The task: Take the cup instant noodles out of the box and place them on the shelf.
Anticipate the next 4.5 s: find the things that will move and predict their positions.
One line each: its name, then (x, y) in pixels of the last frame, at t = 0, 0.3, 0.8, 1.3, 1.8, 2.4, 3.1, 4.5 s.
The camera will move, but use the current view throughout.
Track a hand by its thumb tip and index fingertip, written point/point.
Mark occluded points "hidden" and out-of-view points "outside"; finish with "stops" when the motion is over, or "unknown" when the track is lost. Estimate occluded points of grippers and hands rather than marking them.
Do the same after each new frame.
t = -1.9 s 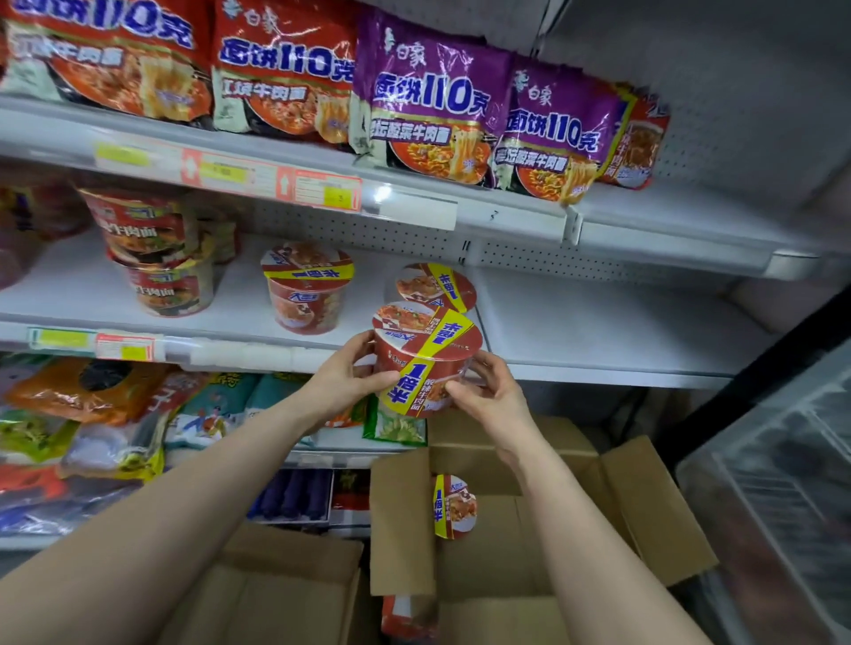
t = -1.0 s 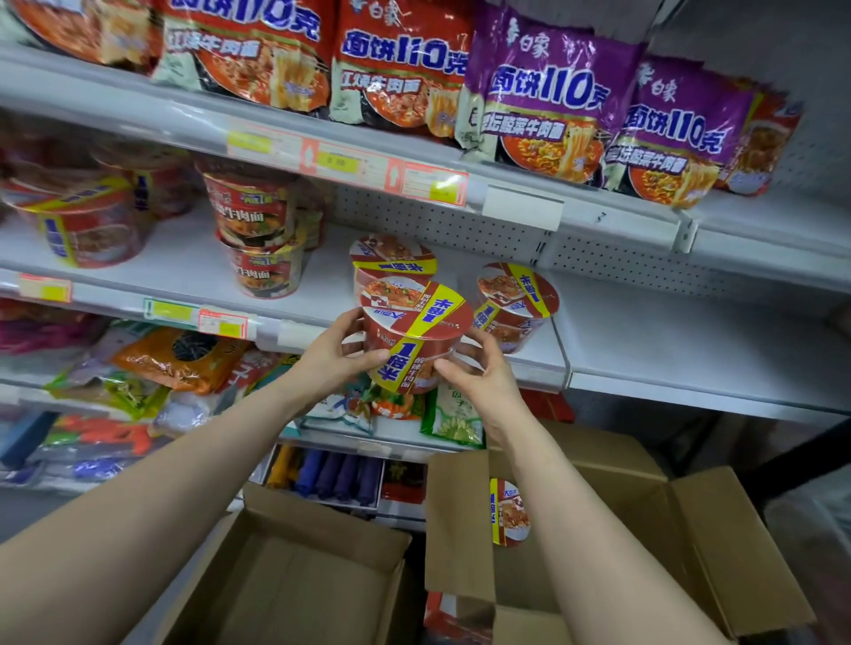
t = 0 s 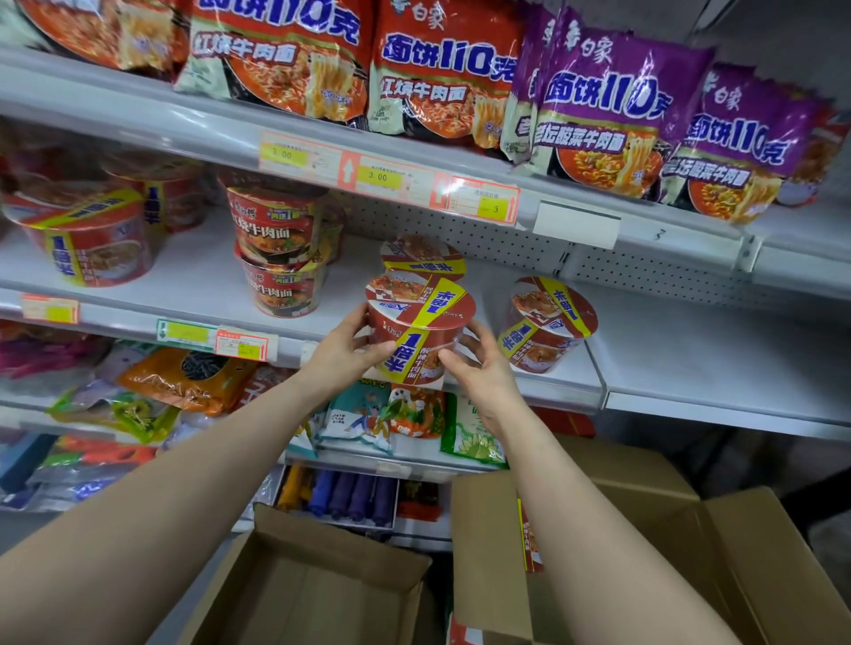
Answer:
red noodle cup with yellow band: (416, 324) (420, 318) (423, 293) stops
red noodle cup with yellow band: (423, 255) (425, 249) (426, 234) stops
left hand: (404, 344)/(382, 303) (405, 342)/(377, 307) (405, 318)/(382, 286) (401, 312)/(382, 282) (402, 320)/(381, 286) (406, 331)/(383, 296) (537, 459)/(527, 432) (552, 583)/(521, 559)
right hand: (442, 351)/(464, 318) (440, 353)/(460, 327) (442, 325)/(458, 303) (442, 321)/(456, 299) (445, 324)/(456, 303) (443, 337)/(459, 319) (570, 475)/(575, 445) (560, 533)/(554, 520)

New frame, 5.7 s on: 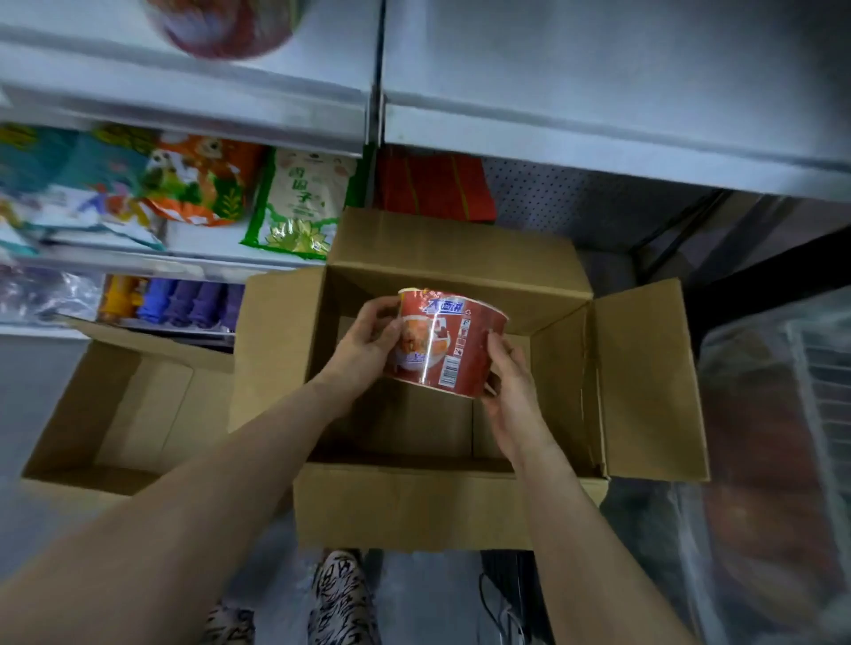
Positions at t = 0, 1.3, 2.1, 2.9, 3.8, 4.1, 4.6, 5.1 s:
red noodle cup with yellow band: (223, 24) (223, 24) (223, 24) (223, 24) outside outside outside outside
red noodle cup with yellow band: (445, 342) outside outside outside outside outside outside outside
left hand: (402, 322)/(402, 302) outside outside outside outside outside outside outside

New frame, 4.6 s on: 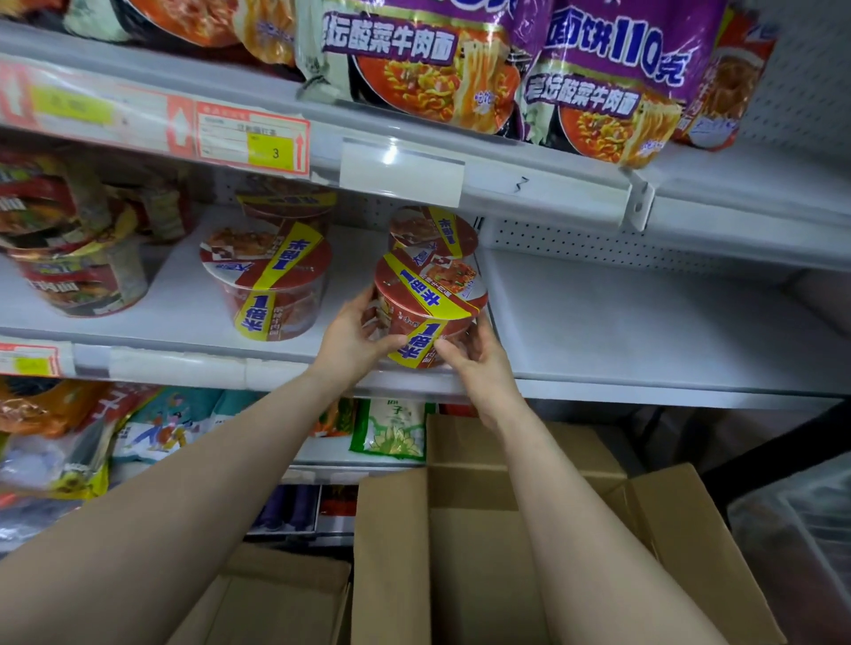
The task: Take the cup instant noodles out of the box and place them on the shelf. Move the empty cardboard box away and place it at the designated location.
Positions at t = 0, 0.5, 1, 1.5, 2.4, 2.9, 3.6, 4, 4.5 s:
red noodle cup with yellow band: (428, 306) (428, 287) (431, 301) (434, 295) (425, 296) stops
large cardboard box with open flaps: (519, 559) (519, 559) (519, 559) (519, 559) (519, 559) (519, 559) (511, 578) (501, 593) (494, 639)
left hand: (410, 340)/(381, 286) (409, 322)/(384, 272) (409, 338)/(383, 286) (408, 339)/(384, 285) (440, 498)/(431, 439) (524, 541)/(503, 497) outside/(557, 629) outside outside
right hand: (435, 345)/(458, 307) (436, 324)/(453, 292) (445, 338)/(462, 307) (452, 330)/(461, 307) (520, 522)/(540, 482) (591, 515)/(585, 477) (550, 488)/(535, 451) (561, 494)/(548, 477) (576, 553)/(569, 536)

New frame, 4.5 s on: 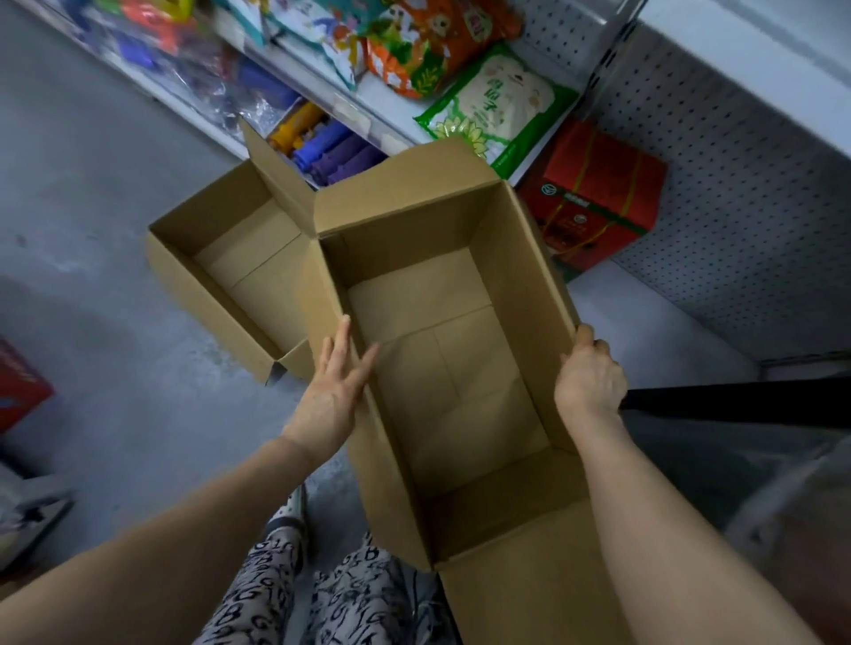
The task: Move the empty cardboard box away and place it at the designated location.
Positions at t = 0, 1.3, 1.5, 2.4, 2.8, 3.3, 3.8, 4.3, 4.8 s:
large cardboard box with open flaps: (445, 379) (37, 281) outside outside outside outside outside outside outside
left hand: (341, 398)/(376, 342) outside outside outside outside outside outside unknown
right hand: (576, 357)/(583, 340) (90, 220)/outside outside outside outside outside outside unknown

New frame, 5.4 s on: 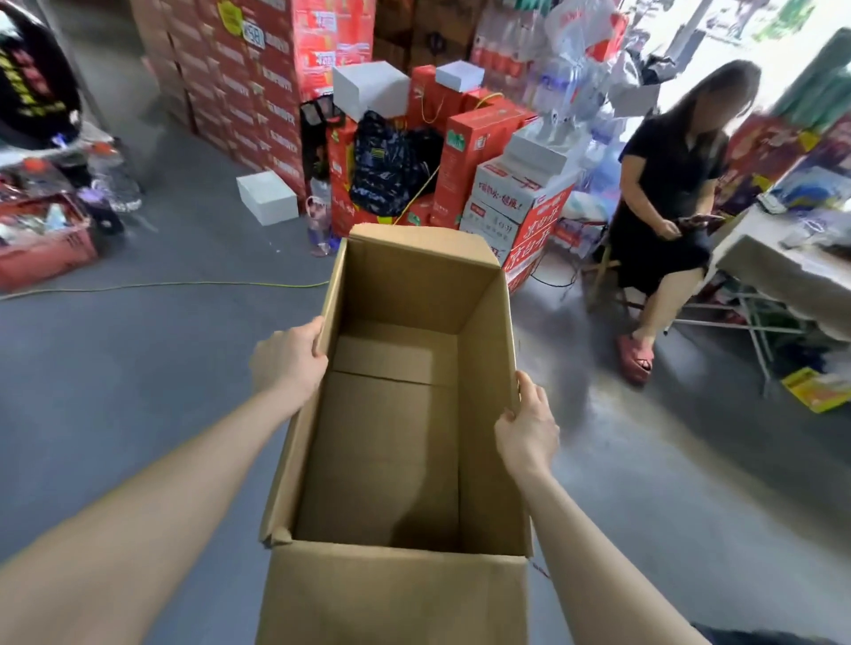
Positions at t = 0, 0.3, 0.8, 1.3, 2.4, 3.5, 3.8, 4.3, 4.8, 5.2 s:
large cardboard box with open flaps: (399, 412) (416, 314) (414, 279) (406, 373) (406, 373) hidden hidden hidden hidden hidden
left hand: (310, 351)/(322, 313) (351, 276)/(358, 253) (370, 253)/(375, 241) (405, 244)/(410, 244) (576, 459)/(578, 474) unknown
right hand: (514, 419)/(517, 371) (497, 320)/(502, 290) (473, 285)/(479, 266) (468, 283)/(467, 272) (573, 549)/(596, 527) unknown

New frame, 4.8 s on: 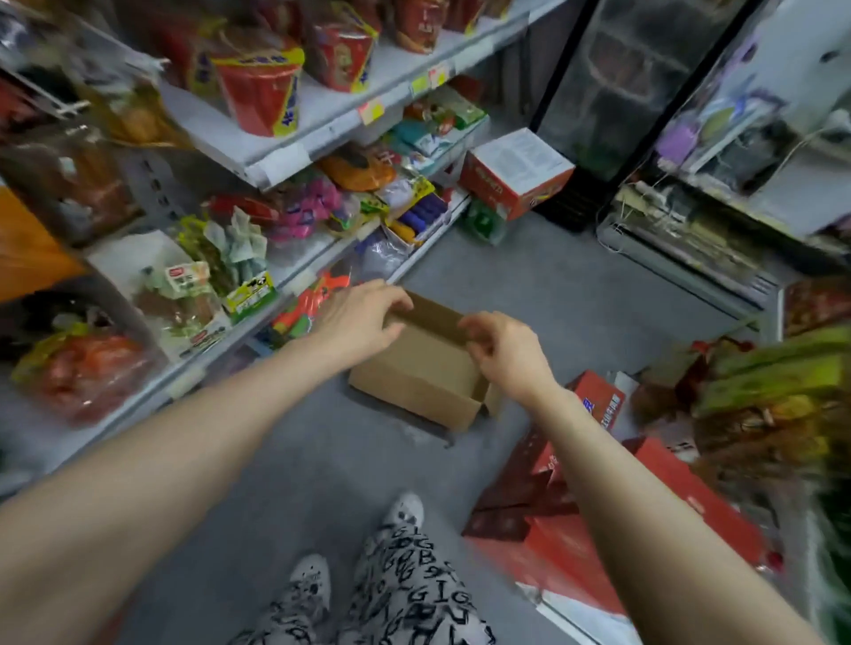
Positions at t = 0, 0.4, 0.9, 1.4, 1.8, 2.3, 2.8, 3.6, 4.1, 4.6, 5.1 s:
smaller brown cardboard box: (425, 362) (425, 362) (425, 362) (425, 362) (423, 353) (438, 353) (439, 350) (443, 309) (414, 341) (363, 480) outside
left hand: (403, 321)/(411, 305) (443, 267)/(445, 251) (433, 302)/(433, 290) (427, 368)/(429, 358) (413, 386)/(424, 383) (408, 340)/(410, 322) (400, 336)/(404, 313) (380, 291)/(388, 255) (323, 306)/(339, 262) (225, 467)/(250, 392) outside
right hand: (477, 350)/(463, 329) (493, 281)/(486, 267) (470, 297)/(469, 283) (456, 324)/(454, 306) (462, 329)/(459, 313) (489, 368)/(491, 361) (488, 370)/(494, 361) (516, 330)/(527, 305) (512, 384)/(531, 342) (502, 561)/(524, 495) outside

